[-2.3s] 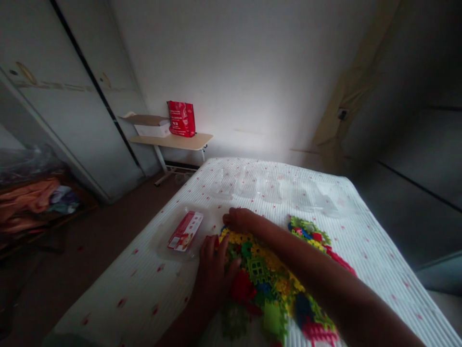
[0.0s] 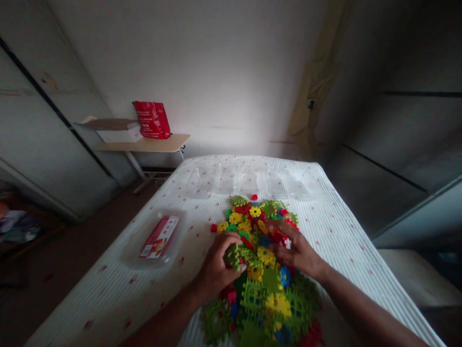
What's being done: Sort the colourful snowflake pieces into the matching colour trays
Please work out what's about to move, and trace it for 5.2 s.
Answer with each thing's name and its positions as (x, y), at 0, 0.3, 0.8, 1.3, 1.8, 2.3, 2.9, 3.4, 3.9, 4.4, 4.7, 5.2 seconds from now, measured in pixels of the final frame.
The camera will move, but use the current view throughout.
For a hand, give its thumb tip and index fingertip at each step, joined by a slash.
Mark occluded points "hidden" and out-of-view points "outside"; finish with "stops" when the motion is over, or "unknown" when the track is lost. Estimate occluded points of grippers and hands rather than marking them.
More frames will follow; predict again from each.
pile of colourful snowflake pieces: (260, 268) (259, 268) (259, 244) (260, 251) (259, 251) (255, 254) (254, 252) (249, 252) (247, 257) (246, 252) stops
left hand: (242, 264)/(242, 247) outside/(249, 276) (264, 281)/(271, 254) (239, 220)/(239, 220) (238, 229)/(240, 221) (231, 218)/(229, 229) (246, 206)/(245, 199) (240, 207)/(242, 204) (249, 224)/(255, 227) (219, 193)/(221, 184) (217, 193)/(220, 193) (216, 203)/(220, 193)
right hand: (273, 246)/(268, 230) (294, 336)/(279, 281) (276, 271)/(268, 243) (277, 228)/(276, 218) (277, 264)/(278, 232) (287, 223)/(282, 218) (269, 217)/(265, 206) (261, 207)/(256, 201) (261, 236)/(252, 225) (257, 193)/(249, 188) (256, 194)/(252, 194) (276, 189)/(276, 186)

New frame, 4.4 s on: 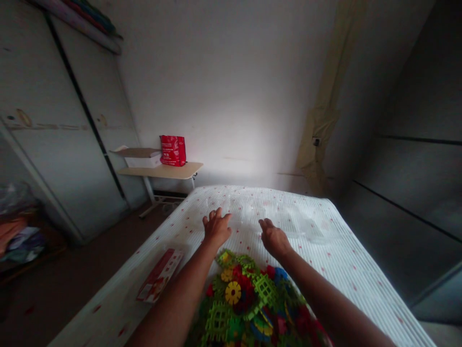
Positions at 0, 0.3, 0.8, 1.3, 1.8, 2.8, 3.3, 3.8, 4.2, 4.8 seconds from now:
pile of colourful snowflake pieces: (253, 304) (253, 304) (253, 304) (253, 304) (253, 304) (253, 304) (257, 325) (258, 307) (258, 316) (259, 318)
clear plastic tray: (208, 211) (208, 211) (209, 216) (214, 220) (214, 221) (209, 225) stops
clear plastic tray: (310, 225) (310, 225) (311, 222) (310, 226) (313, 229) (321, 241) stops
left hand: (228, 227)/(230, 217) (226, 227)/(228, 227) (224, 239)/(228, 228) (226, 237)/(227, 234) (223, 238)/(227, 222) (222, 288)/(228, 286) outside outside/(268, 336) outside/(265, 319) (254, 308)/(256, 296)
right hand: (267, 231)/(259, 223) (265, 231)/(261, 231) (287, 229)/(287, 224) (295, 232)/(303, 241) (299, 239)/(304, 239) (322, 310)/(318, 316) outside outside outside/(294, 339) (299, 335)/(292, 305)

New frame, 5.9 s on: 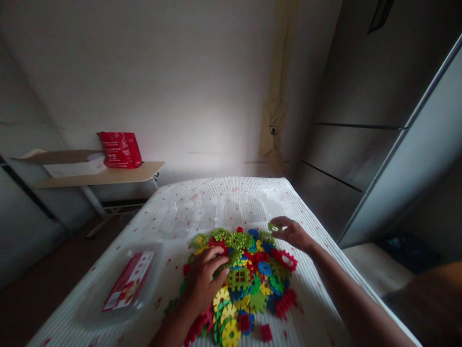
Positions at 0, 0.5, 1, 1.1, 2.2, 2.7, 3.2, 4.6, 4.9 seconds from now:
light green toothed piece: (275, 227) (268, 235) (267, 236) (267, 236) hidden (279, 214) stops
light green toothed square piece: (238, 240) (238, 240) (238, 240) (238, 240) (238, 240) (238, 240) (237, 238) (256, 222) (283, 202)
right hand: (272, 234)/(270, 226) (271, 243)/(267, 230) (271, 244)/(265, 231) (271, 245)/(265, 231) (266, 221)/(264, 217) (245, 246)/(236, 230) (242, 245)/(235, 235) (260, 229)/(254, 220) (283, 206)/(286, 200)

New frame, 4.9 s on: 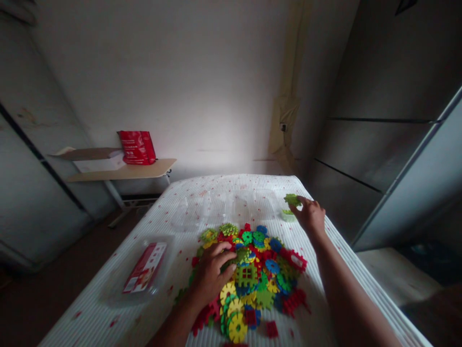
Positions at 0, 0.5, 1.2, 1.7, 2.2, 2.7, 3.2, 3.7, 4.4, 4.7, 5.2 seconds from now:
light green toothed square piece: (292, 200) (288, 212) stops
red toothed frame piece: hidden hidden (222, 243) (222, 245) (220, 242) (226, 248) (226, 252) (229, 259) (228, 263) stops
left hand: (231, 265)/(237, 257) (227, 259)/(234, 255) (208, 251)/(215, 243) (219, 255)/(221, 236) (219, 250)/(218, 228) (223, 259)/(226, 230) (221, 262)/(228, 234) (226, 272)/(233, 245) (223, 277)/(234, 251) (224, 276)/(231, 253) (222, 275)/(226, 261)
right hand: (292, 205)/(296, 199) (292, 203)/(291, 205) (289, 222)/(288, 225) (291, 245)/(289, 246) stops

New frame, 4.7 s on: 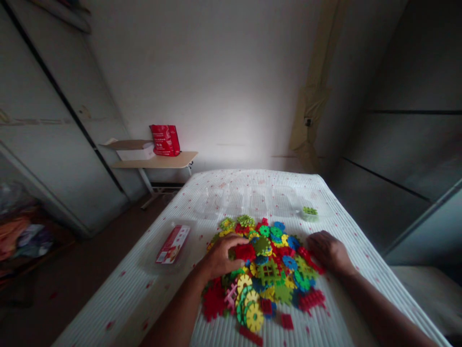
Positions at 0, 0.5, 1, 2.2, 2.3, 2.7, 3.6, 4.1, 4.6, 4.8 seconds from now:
red toothed frame piece: (245, 252) (244, 251) (208, 202) (210, 212) stops
red toothed square piece: (214, 302) (214, 302) (214, 302) (214, 302) (214, 302) (214, 300) (224, 241) (234, 237) stops
pink lattice piece: (231, 295) (231, 295) (231, 295) (231, 295) (231, 295) (231, 295) (231, 295) (231, 295) (232, 288) (231, 285)
left hand: (241, 263)/(249, 243) (240, 262)/(244, 249) (209, 208)/(207, 205) (240, 234)/(243, 227) (239, 235)/(240, 233) (210, 313)/(218, 289) (219, 241)/(225, 228) (229, 235)/(235, 224) (229, 294)/(231, 283) (227, 295)/(235, 281)

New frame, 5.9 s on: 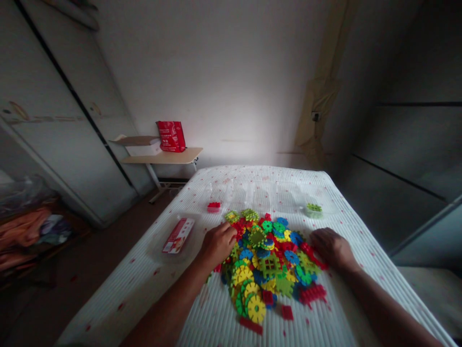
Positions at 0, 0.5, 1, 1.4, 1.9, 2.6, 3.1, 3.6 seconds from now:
red toothed square piece: (238, 231) (235, 232) (237, 231) (237, 231) (238, 230) (213, 201) stops
left hand: (232, 236)/(234, 239) (232, 241)/(233, 227) (235, 238)/(236, 227) (239, 235)/(232, 228) (242, 238)/(232, 229) (218, 207)/(209, 201) (227, 208)/(224, 207) (246, 226)/(248, 225)

